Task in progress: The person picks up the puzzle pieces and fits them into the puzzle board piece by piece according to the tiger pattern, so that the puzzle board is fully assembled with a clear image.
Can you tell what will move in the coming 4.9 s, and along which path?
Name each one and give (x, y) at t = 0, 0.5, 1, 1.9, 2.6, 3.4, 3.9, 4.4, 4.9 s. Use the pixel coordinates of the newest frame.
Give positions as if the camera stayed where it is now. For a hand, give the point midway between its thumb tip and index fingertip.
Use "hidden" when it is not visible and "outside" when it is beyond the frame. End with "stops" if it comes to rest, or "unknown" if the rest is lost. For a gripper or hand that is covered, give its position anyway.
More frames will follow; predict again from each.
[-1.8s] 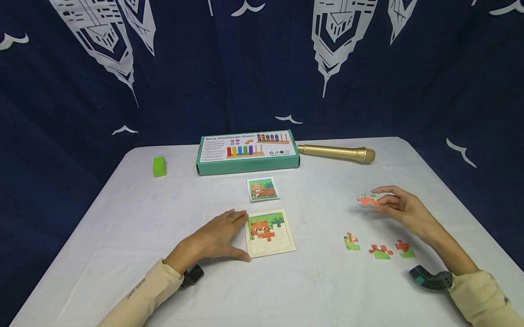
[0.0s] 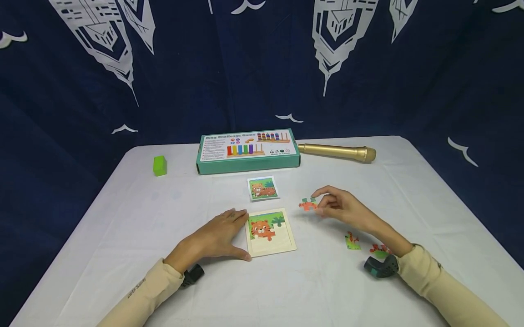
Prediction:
orange and teal tiger back puzzle piece: (309, 205) (295, 215) (282, 226) (279, 228) stops
right hand: (321, 206) (306, 214) (294, 224) (290, 227) (290, 230) (290, 231) (290, 230) (292, 229) (337, 219)

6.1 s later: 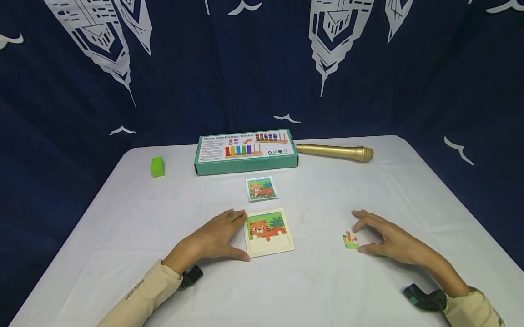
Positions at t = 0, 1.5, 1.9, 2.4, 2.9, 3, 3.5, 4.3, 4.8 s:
green corner puzzle piece with tiger chest: (350, 241) (355, 218) (354, 218) (348, 217) (332, 212) (329, 212) (307, 214) (285, 219) (271, 225)
right hand: (361, 242) (368, 218) (366, 216) (358, 216) (343, 212) (339, 212) (319, 215) (296, 219) (282, 225)

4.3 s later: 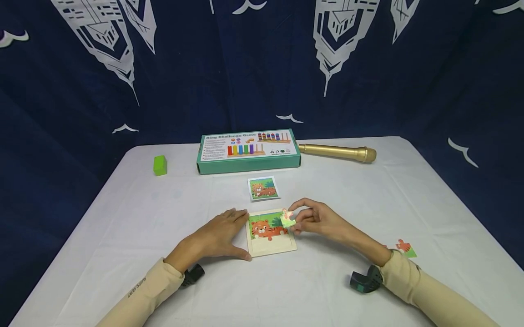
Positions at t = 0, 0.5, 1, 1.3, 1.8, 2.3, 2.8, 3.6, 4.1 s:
green corner puzzle piece with tiger chest: (287, 219) (273, 225) (264, 231) (261, 235) (259, 241) stops
right hand: (298, 219) (284, 225) (275, 233) (272, 235) (268, 242) (268, 245) (268, 247) (270, 247) (302, 239)

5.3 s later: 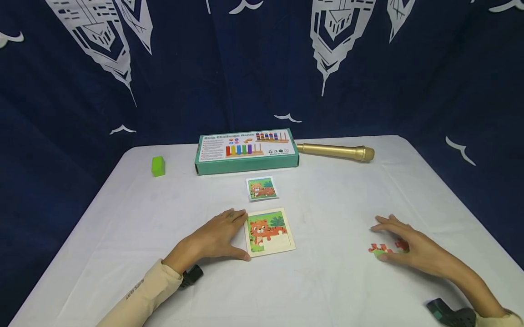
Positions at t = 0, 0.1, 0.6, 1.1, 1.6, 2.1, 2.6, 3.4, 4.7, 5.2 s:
orange and green tiger paws edge puzzle piece: (380, 251) (380, 251) (380, 251) (379, 249) (379, 248) (373, 230) (352, 220) (317, 215) (285, 226) (274, 235)
right hand: (381, 243) (385, 244) (391, 250) (390, 250) (389, 248) (384, 229) (363, 220) (329, 211) (299, 223) (288, 233)

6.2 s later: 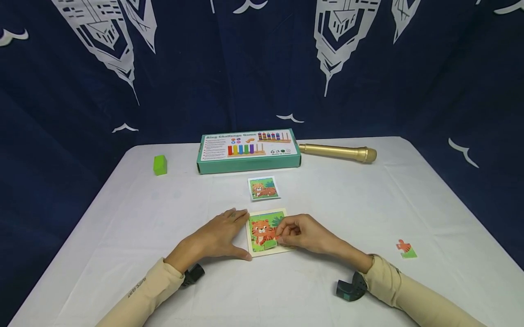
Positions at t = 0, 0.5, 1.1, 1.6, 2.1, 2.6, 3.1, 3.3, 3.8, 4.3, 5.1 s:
right hand: (283, 240) (285, 242) (285, 243) (284, 242) (281, 243) (281, 246) (283, 246) (288, 243) (329, 227) (371, 223) (418, 245)

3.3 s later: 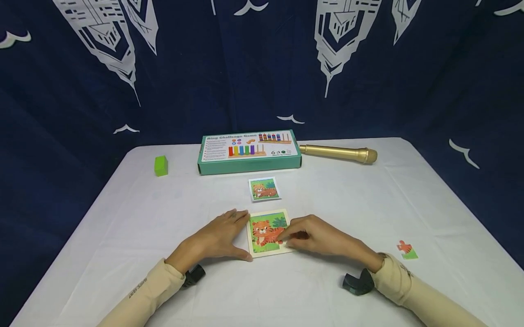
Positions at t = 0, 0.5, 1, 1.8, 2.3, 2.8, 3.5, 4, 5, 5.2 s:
orange and green tiger hind leg corner puzzle piece: (407, 250) (407, 250) (407, 250) (407, 250) (407, 250) (406, 249) (407, 242) (391, 225) (344, 212) (338, 212)
right hand: (289, 243) (329, 227) (372, 224) (419, 245) (416, 250) (416, 251) (417, 245) (400, 228) (354, 212) (348, 212)

